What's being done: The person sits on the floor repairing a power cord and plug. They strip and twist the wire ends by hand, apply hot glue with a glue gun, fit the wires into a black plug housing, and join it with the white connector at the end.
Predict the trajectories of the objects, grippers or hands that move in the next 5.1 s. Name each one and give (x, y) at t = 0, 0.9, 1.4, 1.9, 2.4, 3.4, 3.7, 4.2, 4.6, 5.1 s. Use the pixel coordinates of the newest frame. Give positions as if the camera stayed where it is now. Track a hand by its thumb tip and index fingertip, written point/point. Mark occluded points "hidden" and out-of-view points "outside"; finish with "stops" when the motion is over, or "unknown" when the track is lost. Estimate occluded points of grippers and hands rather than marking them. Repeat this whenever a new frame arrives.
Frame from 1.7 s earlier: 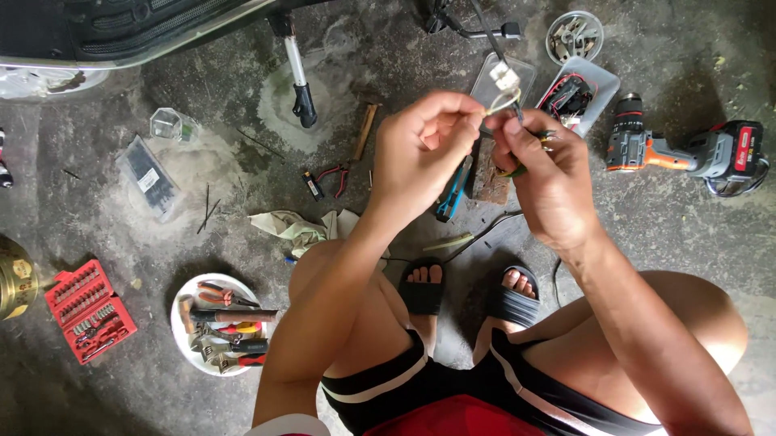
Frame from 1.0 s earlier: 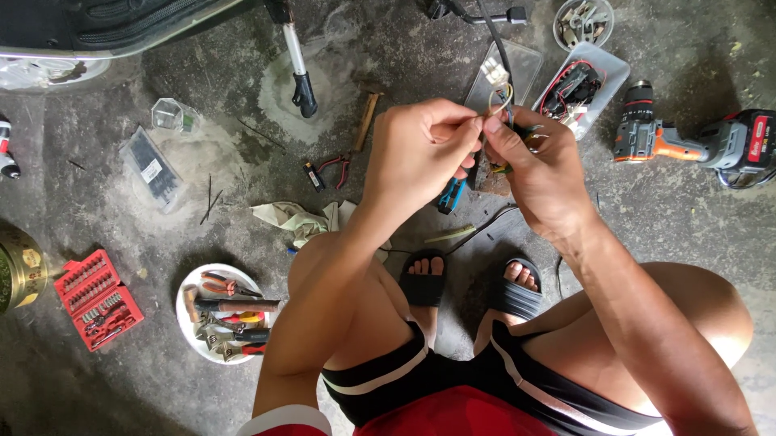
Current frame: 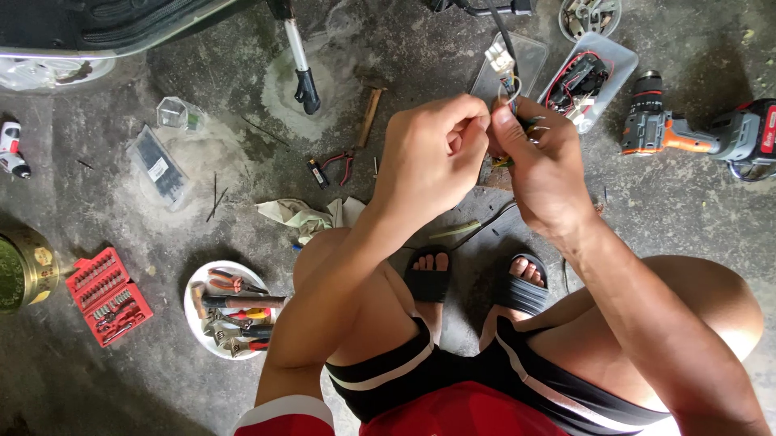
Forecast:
black cable with white connector: (508, 82) (492, 103) (496, 108) (495, 110) (505, 104) (507, 107) (505, 106) (509, 105) (517, 104) (500, 104)
white zip tie: (509, 97) (482, 113) (486, 118) (487, 120) (487, 130) (502, 121) (502, 120) (507, 119) (489, 134) (497, 116)
left hand: (482, 125)/(481, 124) (466, 120)/(469, 118) (472, 127)/(473, 125) (474, 132)/(469, 133) (475, 138)/(469, 139) (488, 125)/(492, 118) (489, 124)/(497, 119) (501, 125)/(502, 117) (504, 126)/(502, 122) (489, 122)/(490, 113)
right hand: (498, 113)/(482, 118) (489, 133)/(479, 127) (492, 129)/(483, 129) (489, 130)/(477, 130) (502, 119)/(492, 131) (524, 121)/(511, 144) (522, 121)/(509, 144) (529, 117)/(514, 114) (531, 114)/(511, 111) (519, 120)/(511, 110)

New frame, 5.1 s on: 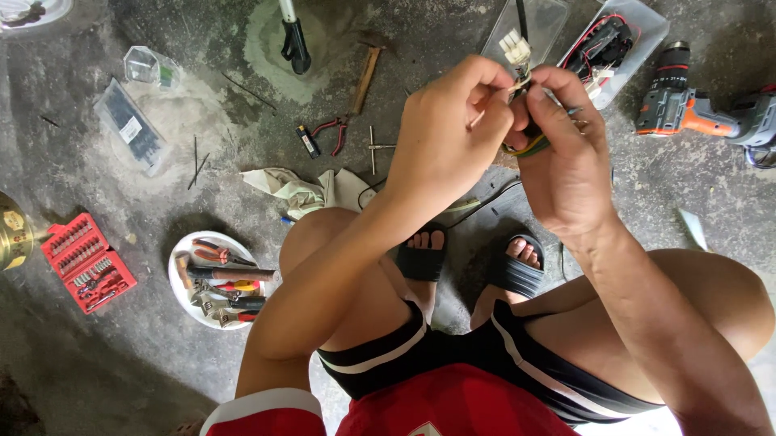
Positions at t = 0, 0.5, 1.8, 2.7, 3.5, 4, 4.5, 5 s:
black cable with white connector: (521, 73) (518, 77) (536, 77) (533, 86) (545, 87) (547, 92) stops
white zip tie: (517, 87) (515, 89) (520, 91) (504, 105) (520, 101) (507, 107) (498, 115) (498, 116)
left hand: (507, 94)/(509, 84) (508, 92)/(505, 88) (508, 96)/(506, 83) (502, 111)/(500, 104) (507, 108)/(506, 103) (528, 106)/(525, 108) (528, 108)/(521, 108) (525, 107)/(520, 104)
right hand: (541, 93)/(533, 80) (534, 100)/(528, 88) (539, 100)/(522, 95) (530, 107)/(518, 102) (548, 110)/(546, 115) (559, 108)/(550, 105) (563, 105)/(543, 106) (544, 121)/(538, 115)

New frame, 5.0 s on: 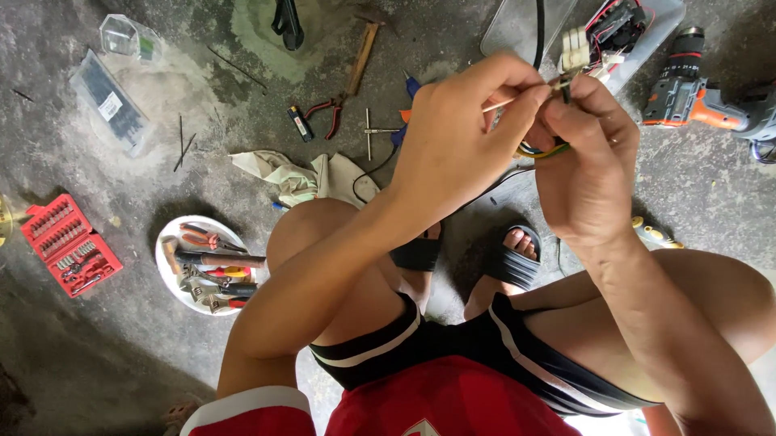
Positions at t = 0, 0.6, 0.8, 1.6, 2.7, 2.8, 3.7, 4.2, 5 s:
black cable with white connector: (567, 75) (560, 83) (562, 91) (574, 105) (554, 105) (551, 112) (549, 128) (548, 127) (551, 121)
white zip tie: (512, 102) (537, 97) (546, 105) (549, 124) (525, 166) (518, 172) (531, 187) (528, 183) (540, 180)
left hand: (542, 91)/(536, 88) (530, 102)/(523, 103) (533, 117)/(522, 113) (532, 134)/(515, 134) (557, 83)/(557, 63) (548, 97)/(549, 74) (514, 119)/(550, 99) (512, 118)/(549, 99) (525, 115)/(553, 89)
right hand: (560, 107)/(554, 100) (554, 102)/(536, 111) (558, 114)/(537, 139) (570, 115)/(543, 124) (535, 132)/(556, 120) (538, 131)/(560, 120) (556, 139)/(575, 127) (557, 132)/(574, 129) (564, 138)/(581, 125)

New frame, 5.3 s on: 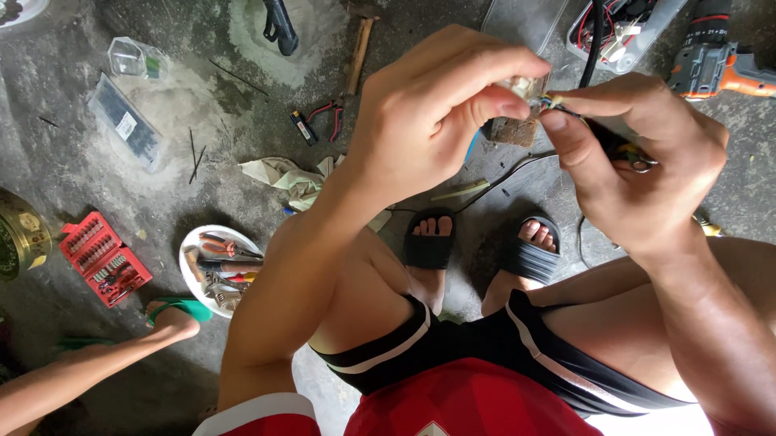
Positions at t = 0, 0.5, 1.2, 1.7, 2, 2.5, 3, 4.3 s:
black cable with white connector: (543, 102) (555, 98) (495, 115) (506, 125) (516, 113) (510, 125) (521, 140) (468, 128)
white zip tie: (547, 101) (599, 51) (492, 131) (470, 148) (476, 143) (486, 139) (500, 156) (461, 121)
left hand: (521, 91)/(535, 60) (533, 74)/(535, 62) (487, 148)/(488, 154) (472, 150)/(473, 145) (485, 146)/(489, 146) (490, 147)/(483, 153) (499, 167)/(487, 165) (440, 109)/(439, 125)
right hand: (561, 117)/(578, 105) (559, 111)/(571, 112) (509, 130)/(523, 116) (522, 145)/(508, 141) (533, 132)/(510, 138) (519, 140)/(499, 138) (523, 155)/(503, 153) (480, 179)/(465, 119)

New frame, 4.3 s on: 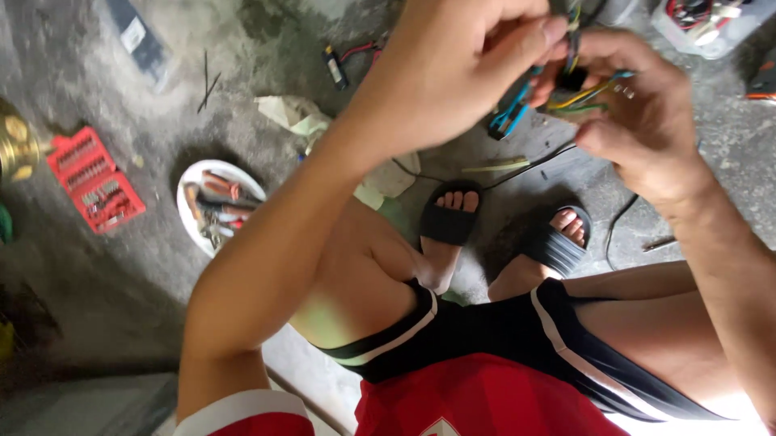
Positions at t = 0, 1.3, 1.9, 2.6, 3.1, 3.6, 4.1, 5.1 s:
black cable with white connector: (571, 58) (586, 40) (691, 51) (606, 34) (570, 26) (489, 66) (476, 48) (471, 56)
white zip tie: (570, 46) (554, 93) (564, 97) (575, 102) (544, 42) (467, 88) (461, 97) (447, 116)
red-handled cutting pliers: (361, 52) (361, 52) (361, 52) (361, 52) (361, 52) (403, 74) (438, 68) (445, 57)
left hand: (550, 25)/(538, 49) (500, 91)/(476, 98) (494, 90)/(484, 94) (480, 99)/(471, 94) (341, 68)/(343, 61) (410, 94)/(393, 62) (465, 80)/(438, 55) (466, 75)/(440, 54)
right hand: (565, 124)/(565, 51) (597, 66)/(612, 67) (756, 18)/(738, 67) (621, 67)/(640, 60) (572, 57)/(566, 80) (496, 73)/(496, 80) (485, 60)/(480, 76) (484, 67)/(481, 76)

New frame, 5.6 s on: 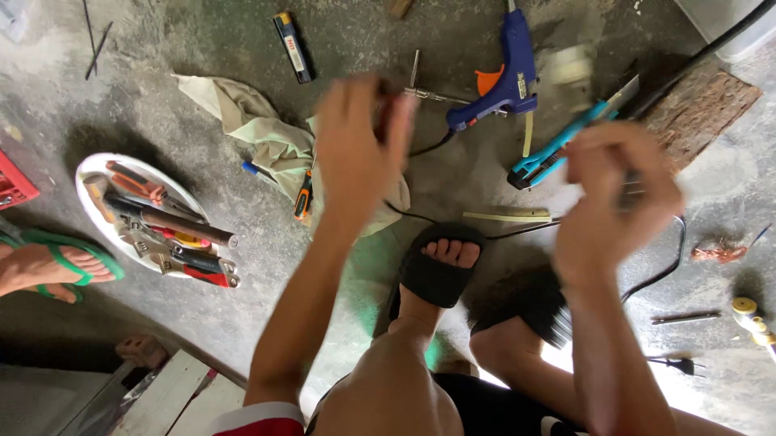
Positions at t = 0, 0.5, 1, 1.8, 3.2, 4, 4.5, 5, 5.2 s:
black cable with white connector: (582, 107) (679, 95) (601, 109) (577, 117) (574, 117) (562, 131) (564, 134) (579, 140) (638, 175)
white zip tie: (312, 104) (121, 21) stops
red-handled cutting pliers: (388, 111) (343, 60) stops
blue hot glue gun: (512, 73) (520, 69) (491, 173) (447, 145) (429, 159) (418, 148) (422, 148) (393, 113) (503, 67)
left hand: (413, 104)/(384, 83) (507, 117)/(494, 68) (461, 228)/(450, 177) (425, 195)/(421, 182) (403, 216)/(404, 195) (386, 203)/(395, 201) (389, 206)/(398, 206) (395, 171)/(389, 151) (470, 109)/(458, 60)
right hand: (591, 141)/(576, 144) (698, 131)/(665, 153) (608, 141)/(595, 148) (583, 144)/(589, 139) (580, 145)/(587, 139) (568, 152)/(575, 153) (567, 152)/(573, 154) (586, 162)/(587, 160) (645, 195)/(621, 186)

